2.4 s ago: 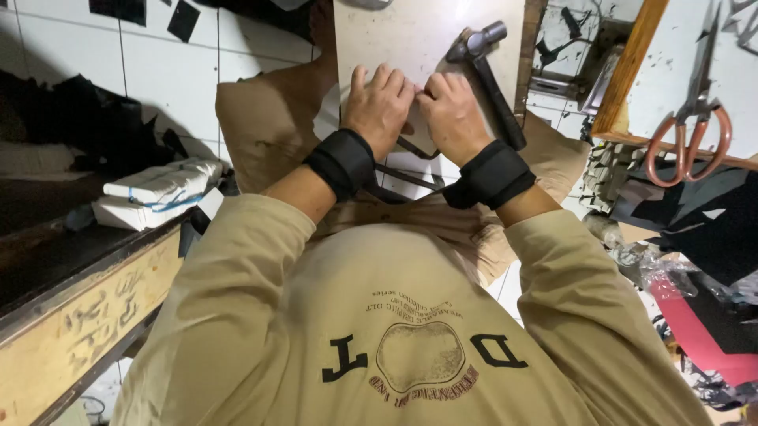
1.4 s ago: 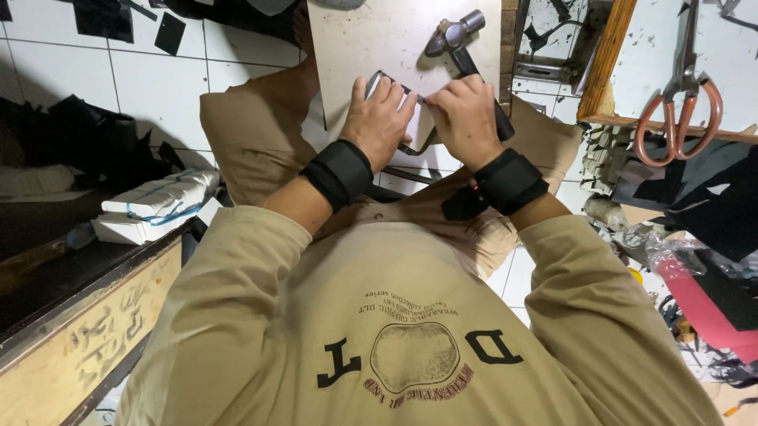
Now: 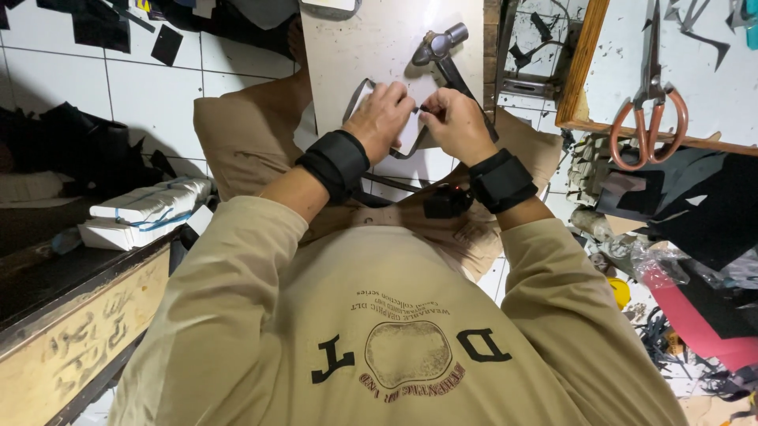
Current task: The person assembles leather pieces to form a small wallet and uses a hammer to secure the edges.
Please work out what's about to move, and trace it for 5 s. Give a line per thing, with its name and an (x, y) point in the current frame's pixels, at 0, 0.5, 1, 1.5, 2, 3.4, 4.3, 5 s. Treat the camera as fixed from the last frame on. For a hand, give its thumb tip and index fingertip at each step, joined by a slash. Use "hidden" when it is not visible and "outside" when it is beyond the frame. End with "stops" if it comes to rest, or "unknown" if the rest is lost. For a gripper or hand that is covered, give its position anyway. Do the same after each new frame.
black leather wallet piece with white backing: (386, 118) (384, 123) (384, 121) (383, 122) (381, 121) (393, 80) (402, 111) (390, 127)
left hand: (394, 142)/(408, 111) (416, 111)/(412, 109) (401, 125)/(404, 120) (401, 141)/(403, 131) (400, 139)/(408, 124) (374, 54)/(377, 55) (399, 97)/(384, 51) (394, 133)/(393, 107)
right hand: (421, 115)/(430, 111) (422, 117)/(427, 112) (422, 114)/(424, 105) (426, 116)/(423, 111) (433, 129)/(416, 118) (427, 90)/(439, 60) (420, 101)/(416, 101) (406, 95)/(405, 86)

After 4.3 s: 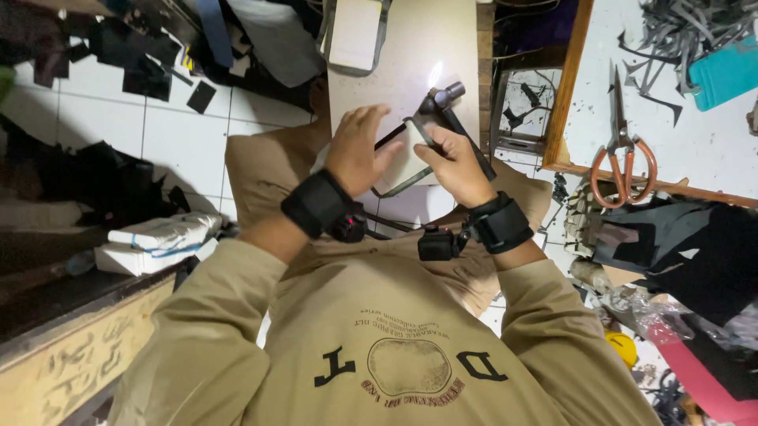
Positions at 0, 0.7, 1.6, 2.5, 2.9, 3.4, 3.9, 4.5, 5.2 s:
black leather wallet piece with white backing: (400, 156) (390, 171) (386, 176) (383, 177) (394, 166) stops
left hand: (398, 145)/(385, 107) (394, 176)/(394, 154) (392, 183)/(396, 148) (389, 180)/(401, 143) (386, 152)/(371, 147) (382, 154)/(366, 148) (387, 174)/(384, 155) (394, 172)/(385, 162) (393, 172)/(388, 153)
right hand: (416, 149)/(413, 148) (405, 144)/(405, 136) (418, 159)/(406, 150) (418, 168)/(411, 154) (404, 154)/(406, 152) (394, 141)/(393, 133) (394, 139)/(395, 132) (400, 152)/(391, 141) (404, 150)/(394, 138)

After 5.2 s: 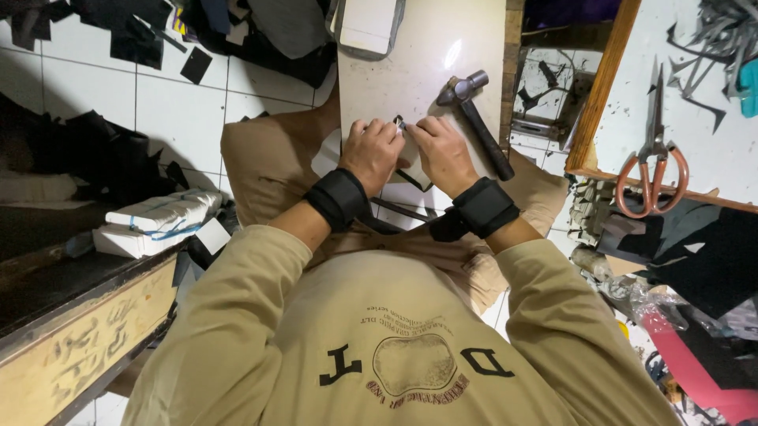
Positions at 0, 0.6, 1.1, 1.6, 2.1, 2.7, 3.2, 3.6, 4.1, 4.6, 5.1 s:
black leather wallet piece with white backing: (406, 154) (406, 154) (407, 153) (408, 153) (408, 153) (393, 146) (412, 139) (409, 111) (400, 106) (408, 127) (397, 150)
left hand: (404, 161)/(400, 141) (401, 162)/(405, 129) (401, 165)/(405, 128) (400, 164)/(403, 127) (399, 164)/(402, 128) (401, 177)/(402, 170) (404, 166)/(406, 162) (383, 95)/(383, 100) (371, 92)/(375, 96) (404, 160)/(412, 144) (398, 135)/(391, 125)
right hand: (419, 140)/(408, 126) (424, 146)/(412, 133) (435, 157)/(423, 141) (446, 164)/(431, 149) (444, 167)/(432, 152) (413, 141)/(400, 121) (448, 126)/(435, 116) (441, 133)/(432, 124) (453, 124)/(443, 116) (432, 129)/(431, 137) (416, 126)/(413, 124)

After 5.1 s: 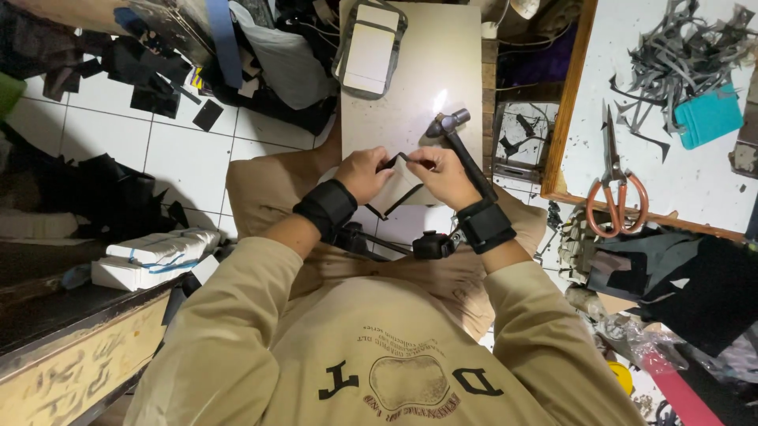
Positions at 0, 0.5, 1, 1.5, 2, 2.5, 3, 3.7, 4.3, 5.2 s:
black leather wallet piece with white backing: (392, 186) (392, 189) (388, 191) (385, 191) (377, 175) (386, 162) stops
left hand: (393, 172)/(387, 164) (396, 190)/(392, 179) (395, 196)/(396, 170) (395, 197)/(401, 169) (389, 184)/(394, 170) (389, 191)/(392, 176) (392, 193)/(393, 181) (392, 198)/(393, 192) (391, 198)/(390, 191) (387, 195)/(387, 183)
right hand: (409, 165)/(407, 163) (409, 164)/(404, 157) (413, 183)/(404, 170) (416, 186)/(410, 177) (413, 195)/(406, 189) (398, 200)/(402, 197) (399, 198)/(404, 194) (402, 198)/(401, 193) (401, 203)/(399, 194) (396, 200)/(399, 197)

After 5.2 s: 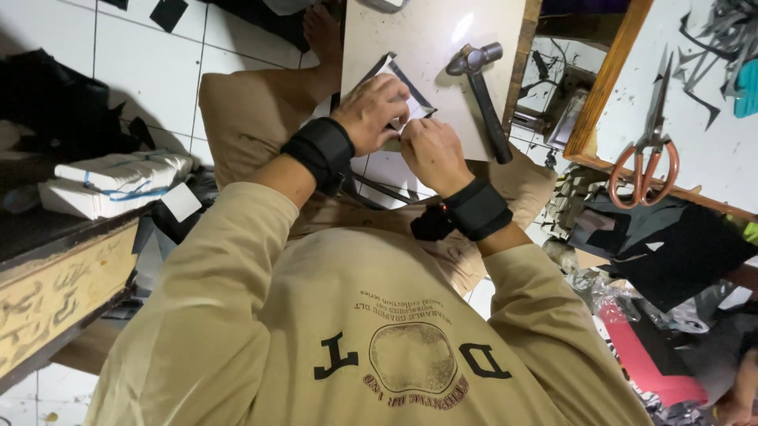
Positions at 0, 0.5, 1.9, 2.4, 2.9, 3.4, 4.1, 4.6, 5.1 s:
black leather wallet piece with white backing: (394, 96) (394, 94) (390, 92) (390, 93) (391, 95) (392, 92) (395, 89) (394, 95) (410, 92)
hammer with black handle: (483, 97) (483, 97) (483, 97) (483, 97) (481, 94) (437, 161) (431, 154) (462, 124) (496, 116)
left hand: (396, 135)/(398, 121) (395, 135)/(395, 118) (398, 137)/(395, 117) (395, 139)/(393, 120) (396, 137)/(393, 119) (389, 122)/(394, 113) (386, 117)/(397, 109) (393, 118)/(400, 111) (402, 111)/(413, 97)
right hand: (406, 142)/(410, 139) (407, 140)/(406, 138) (407, 134)/(407, 127) (412, 139)/(411, 123) (457, 95)/(487, 71) (422, 156)/(435, 146) (417, 149)/(431, 145) (451, 125)/(459, 114) (483, 120)/(501, 94)

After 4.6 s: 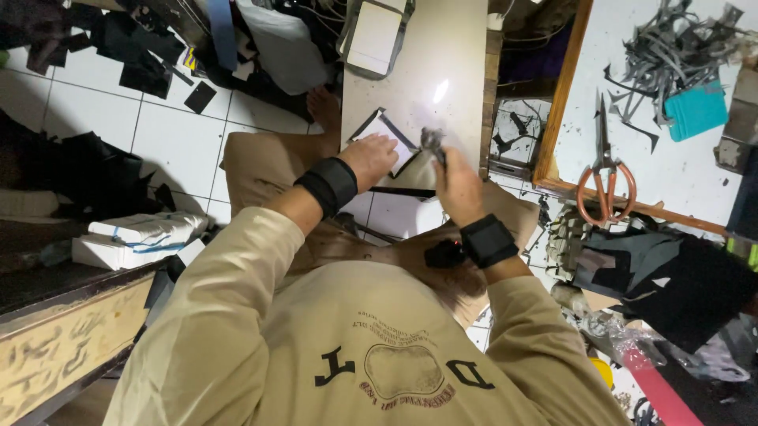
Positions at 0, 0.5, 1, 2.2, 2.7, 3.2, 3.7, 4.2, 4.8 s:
black leather wallet piece with white backing: (384, 143) (395, 138) (450, 139) (405, 145) stops
hammer with black handle: (442, 160) (471, 152) stops
left hand: (384, 162)/(390, 156) (390, 153)/(398, 141) (421, 133)/(424, 107) (393, 171)/(395, 170) (396, 179)/(395, 173) (395, 178)/(394, 174) (394, 183)/(398, 179) stops
right hand: (435, 164)/(440, 154) (463, 158)/(474, 135) (461, 144)/(450, 131) (410, 183)/(409, 171) (406, 185)/(411, 184) (407, 189)/(411, 187) (407, 189)/(409, 183) stops

